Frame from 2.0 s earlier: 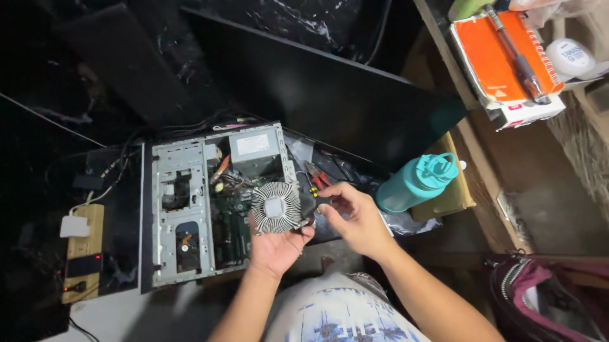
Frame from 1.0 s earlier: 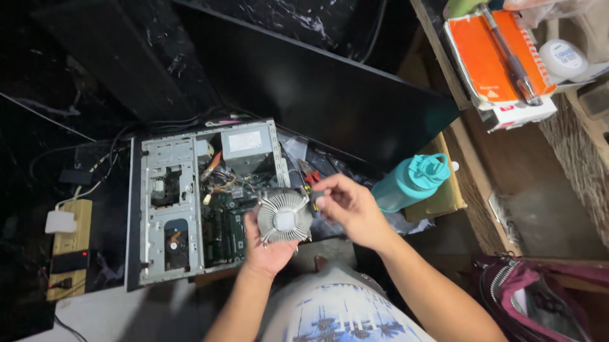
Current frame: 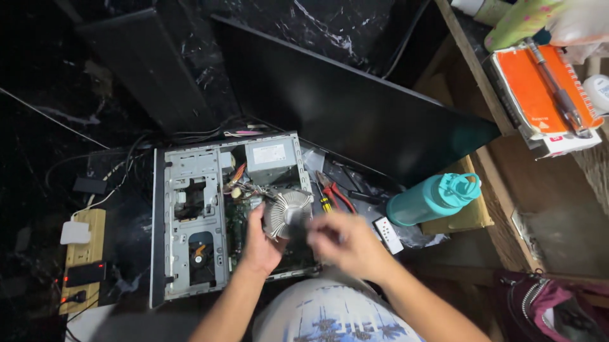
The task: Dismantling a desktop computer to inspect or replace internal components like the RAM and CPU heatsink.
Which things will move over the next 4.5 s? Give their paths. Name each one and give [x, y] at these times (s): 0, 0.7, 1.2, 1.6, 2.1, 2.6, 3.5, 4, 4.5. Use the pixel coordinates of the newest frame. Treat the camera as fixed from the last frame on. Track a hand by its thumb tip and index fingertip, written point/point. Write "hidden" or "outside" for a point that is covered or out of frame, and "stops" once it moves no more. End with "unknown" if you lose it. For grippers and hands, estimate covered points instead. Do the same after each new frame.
CPU heatsink with black fan: [287, 215] [267, 207] [262, 209] [264, 208] [270, 207] [275, 209] [244, 221] [253, 216] [369, 234]
small black brush: [300, 226] [320, 209] [285, 221] [287, 209] [275, 215] [277, 192] hidden hidden hidden
left hand: [260, 203]/[282, 198] [268, 214]/[244, 189] [275, 224]/[232, 189] [276, 225]/[239, 189] [277, 225]/[242, 191] [283, 229]/[249, 199] [258, 231]/[205, 201] [268, 229]/[225, 188] [394, 257]/[376, 217]
right hand: [313, 242]/[313, 230] [327, 219]/[328, 209] [295, 231]/[293, 218] [297, 221]/[294, 209] [289, 221]/[289, 208] [284, 203]/[288, 192] outside/[309, 329] unknown

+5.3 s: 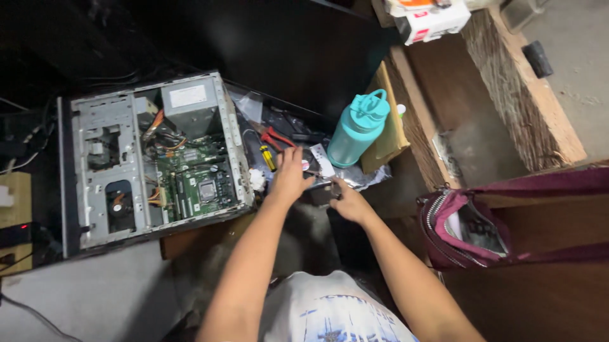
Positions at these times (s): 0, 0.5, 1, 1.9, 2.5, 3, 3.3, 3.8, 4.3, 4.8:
small black brush: [336, 190] [305, 193] [234, 176] [168, 184] hidden hidden hidden hidden hidden [161, 146]
crumpled white tissue: [257, 180] [245, 175] [233, 160] stops
left hand: [312, 181]/[300, 146] [243, 188]/[238, 172] [176, 180]/[184, 180] [175, 204]/[171, 195] [173, 161]/[178, 159] [179, 163]/[182, 162] [178, 164]/[182, 161] [178, 163]/[181, 161] [181, 175]/[179, 172] [172, 172]/[173, 169]
right hand: [331, 204]/[332, 179] [313, 194]/[312, 189] [240, 175]/[238, 170] [178, 202]/[168, 187] [186, 188]/[189, 188] [195, 200]/[197, 197] [194, 202]/[200, 197] [187, 209]/[179, 213] [199, 210]/[201, 212] [168, 148]/[171, 147]

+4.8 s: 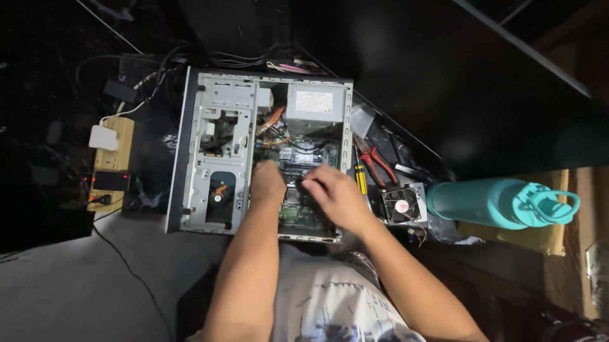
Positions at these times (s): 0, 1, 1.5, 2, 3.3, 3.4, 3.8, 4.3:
small black brush: [299, 181] hidden hidden hidden [345, 161] [397, 161] [435, 180] [436, 193]
blue RAM stick: hidden [308, 182] [313, 172] [308, 159] [354, 158] [353, 160] [359, 159] [371, 173]
left hand: [273, 175]/[273, 170] [289, 169]/[291, 173] [293, 166]/[292, 165] [284, 161]/[283, 161] [330, 173]/[329, 176] [324, 173]/[324, 177] [318, 176]/[317, 177] [324, 184]/[325, 188]
right hand: [306, 187]/[306, 184] [344, 213]/[345, 204] [351, 204]/[349, 190] [353, 182]/[352, 175] [359, 172]/[363, 170] [406, 163]/[409, 161] [437, 198]/[450, 186] [435, 215]/[456, 204]

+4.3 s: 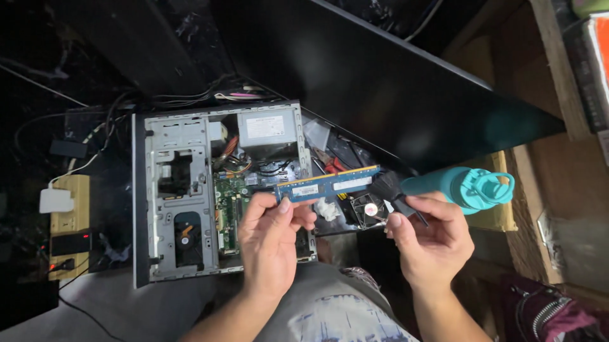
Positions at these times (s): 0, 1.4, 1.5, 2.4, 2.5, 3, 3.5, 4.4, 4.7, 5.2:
small black brush: [393, 193] hidden hidden hidden hidden [373, 247] [368, 212] [329, 229] [302, 274] hidden
blue RAM stick: [328, 185] [358, 240] [357, 240] [356, 254] [356, 257] [339, 258] [324, 262] [297, 266] [283, 254] [271, 224]
left hand: [285, 205]/[286, 208] [369, 204]/[368, 208] [370, 205]/[371, 207] [376, 224]/[377, 227] [376, 226]/[376, 227] [348, 219]/[348, 221] [334, 227]/[330, 228] [315, 220]/[324, 235] [293, 210]/[297, 221] [253, 198]/[259, 205]
right hand: [395, 214]/[413, 200] [345, 282]/[341, 276] [343, 282]/[337, 273] [340, 293]/[334, 282] [340, 295]/[334, 284] [391, 247]/[388, 241] [382, 217]/[385, 209] [345, 232]/[346, 225] [317, 279]/[317, 278] [318, 209]/[315, 198]

